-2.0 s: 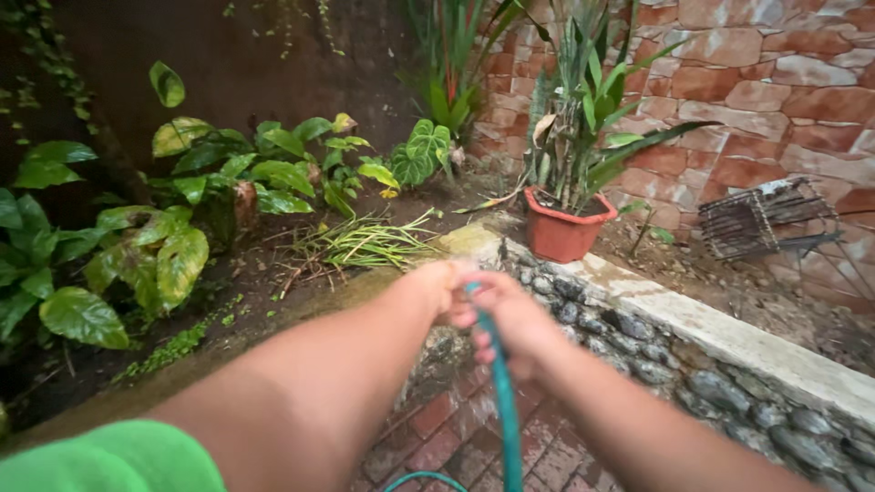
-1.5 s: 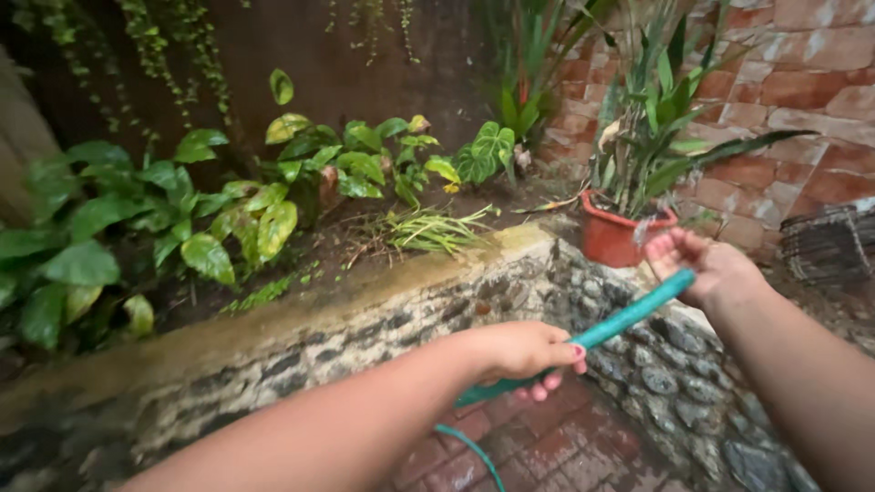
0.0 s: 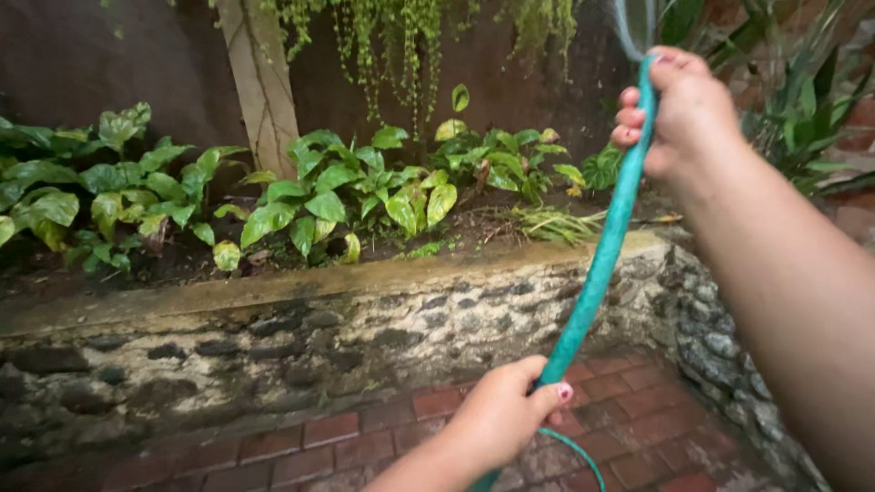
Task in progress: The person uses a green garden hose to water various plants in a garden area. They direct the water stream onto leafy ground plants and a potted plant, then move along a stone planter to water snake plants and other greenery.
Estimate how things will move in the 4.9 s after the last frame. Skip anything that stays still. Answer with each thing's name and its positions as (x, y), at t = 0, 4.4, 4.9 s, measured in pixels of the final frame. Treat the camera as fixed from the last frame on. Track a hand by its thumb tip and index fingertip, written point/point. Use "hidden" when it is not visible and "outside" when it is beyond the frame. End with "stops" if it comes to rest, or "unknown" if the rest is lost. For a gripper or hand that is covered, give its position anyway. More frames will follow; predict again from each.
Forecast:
green garden hose: (604, 260) (580, 387) (565, 371)
right hand: (656, 66)/(655, 58) (606, 265)/(600, 269) (569, 244)/(564, 245)

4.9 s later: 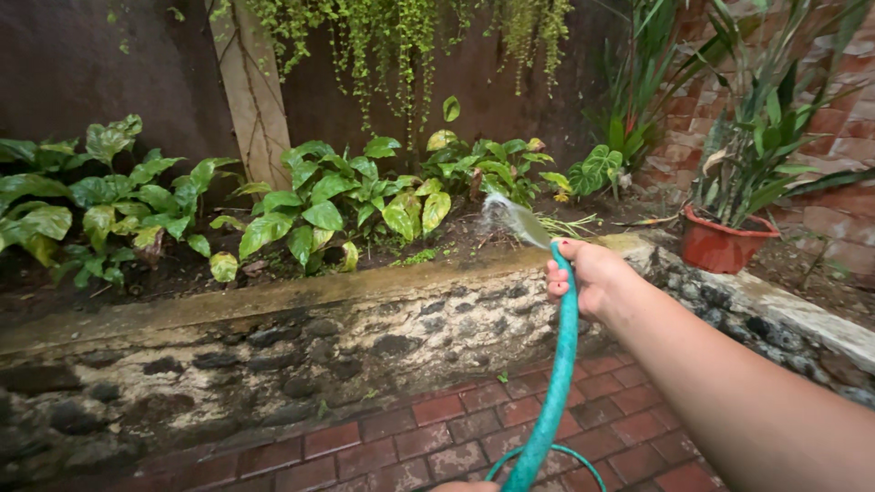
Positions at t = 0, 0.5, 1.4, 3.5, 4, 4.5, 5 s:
green garden hose: (562, 369) (553, 357) (585, 364) (612, 305) (616, 291) (594, 287) (547, 264)
right hand: (562, 245)/(557, 247) (553, 233)/(546, 234) (602, 229)/(598, 230) (675, 193)/(668, 198) (686, 167)/(681, 167) (655, 172)/(648, 174) (597, 153)/(590, 159)

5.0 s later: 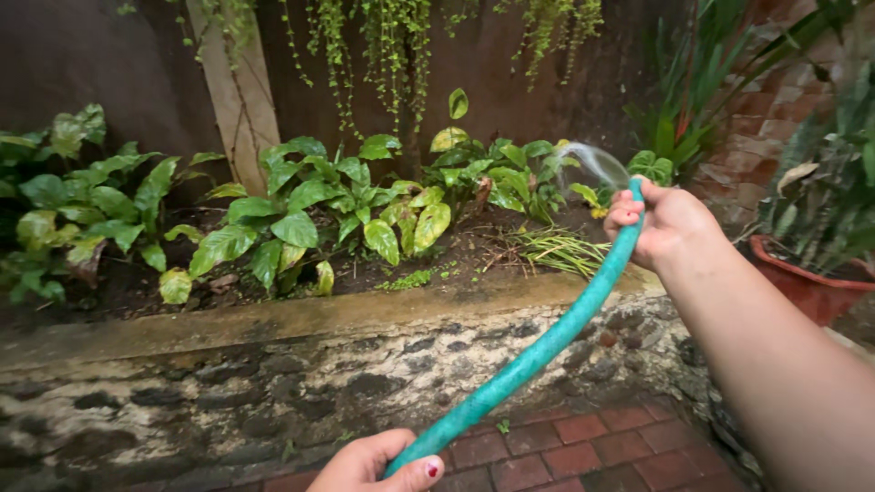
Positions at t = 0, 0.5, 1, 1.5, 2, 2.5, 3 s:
green garden hose: (558, 336) (563, 310) (664, 343) (754, 252) (778, 223) (698, 319) (711, 293)
left hand: (433, 465)/(418, 479) (451, 439)/(440, 453) (526, 463)/(503, 477) (612, 417)/(593, 435) (649, 381)/(634, 399) (592, 430)/(568, 441) (592, 407)/(566, 419)
right hand: (644, 179)/(633, 187) (659, 162)/(648, 168) (793, 192)/(784, 192) outside outside (780, 140)/(774, 140) (819, 101)/(816, 101)

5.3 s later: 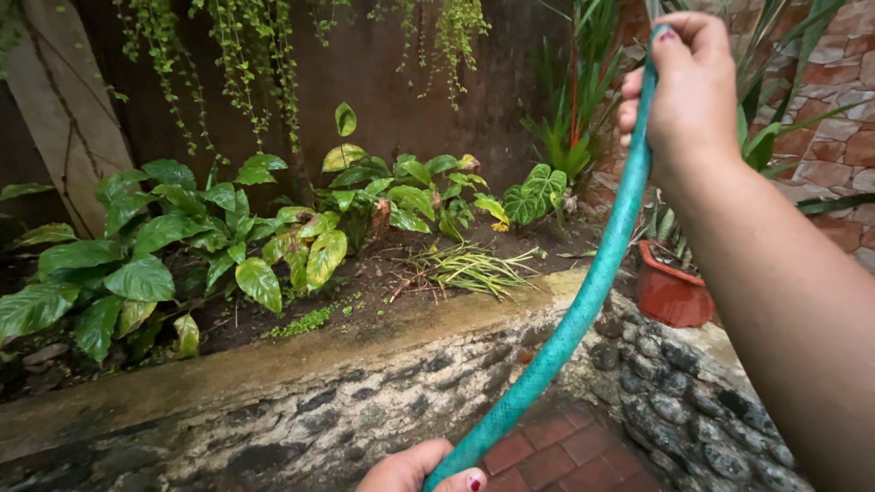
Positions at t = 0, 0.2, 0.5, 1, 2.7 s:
green garden hose: (602, 273) (600, 288) (616, 279) (634, 244) (767, 221)
right hand: (669, 32)/(661, 30) (669, 54)/(665, 52) (715, 24)/(707, 19) outside/(710, 4) outside

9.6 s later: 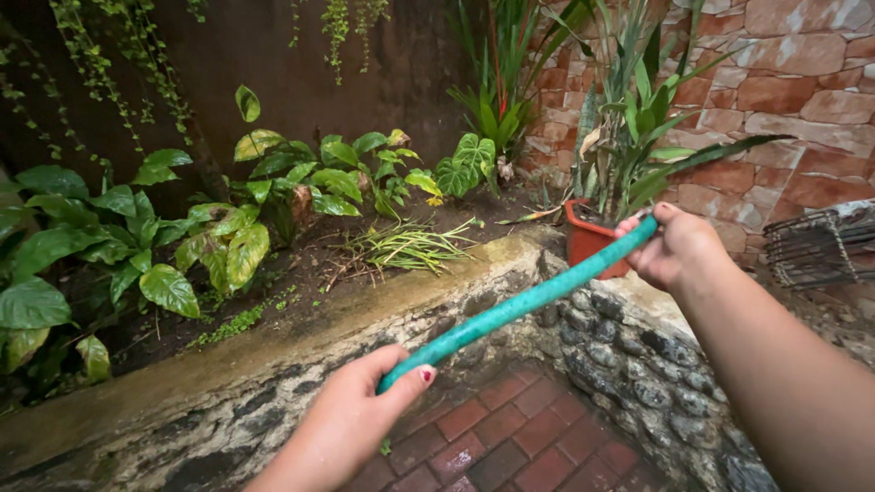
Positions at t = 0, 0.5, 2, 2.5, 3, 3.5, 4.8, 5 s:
green garden hose: (530, 299) (496, 284) (555, 282) (562, 288) (558, 312) (563, 334) (571, 346) (573, 349)
left hand: (426, 381)/(416, 397) (384, 354)/(371, 374) (454, 342)/(448, 379) (448, 322)/(445, 364) (424, 321)/(416, 370) (422, 352)/(420, 393) (434, 360)/(433, 400) (432, 364)/(431, 403)
right hand: (664, 205)/(652, 208) (645, 192)/(634, 190) (648, 160)/(636, 155) (674, 196)/(661, 194) (677, 205)/(667, 202) (678, 215)/(665, 212) stops

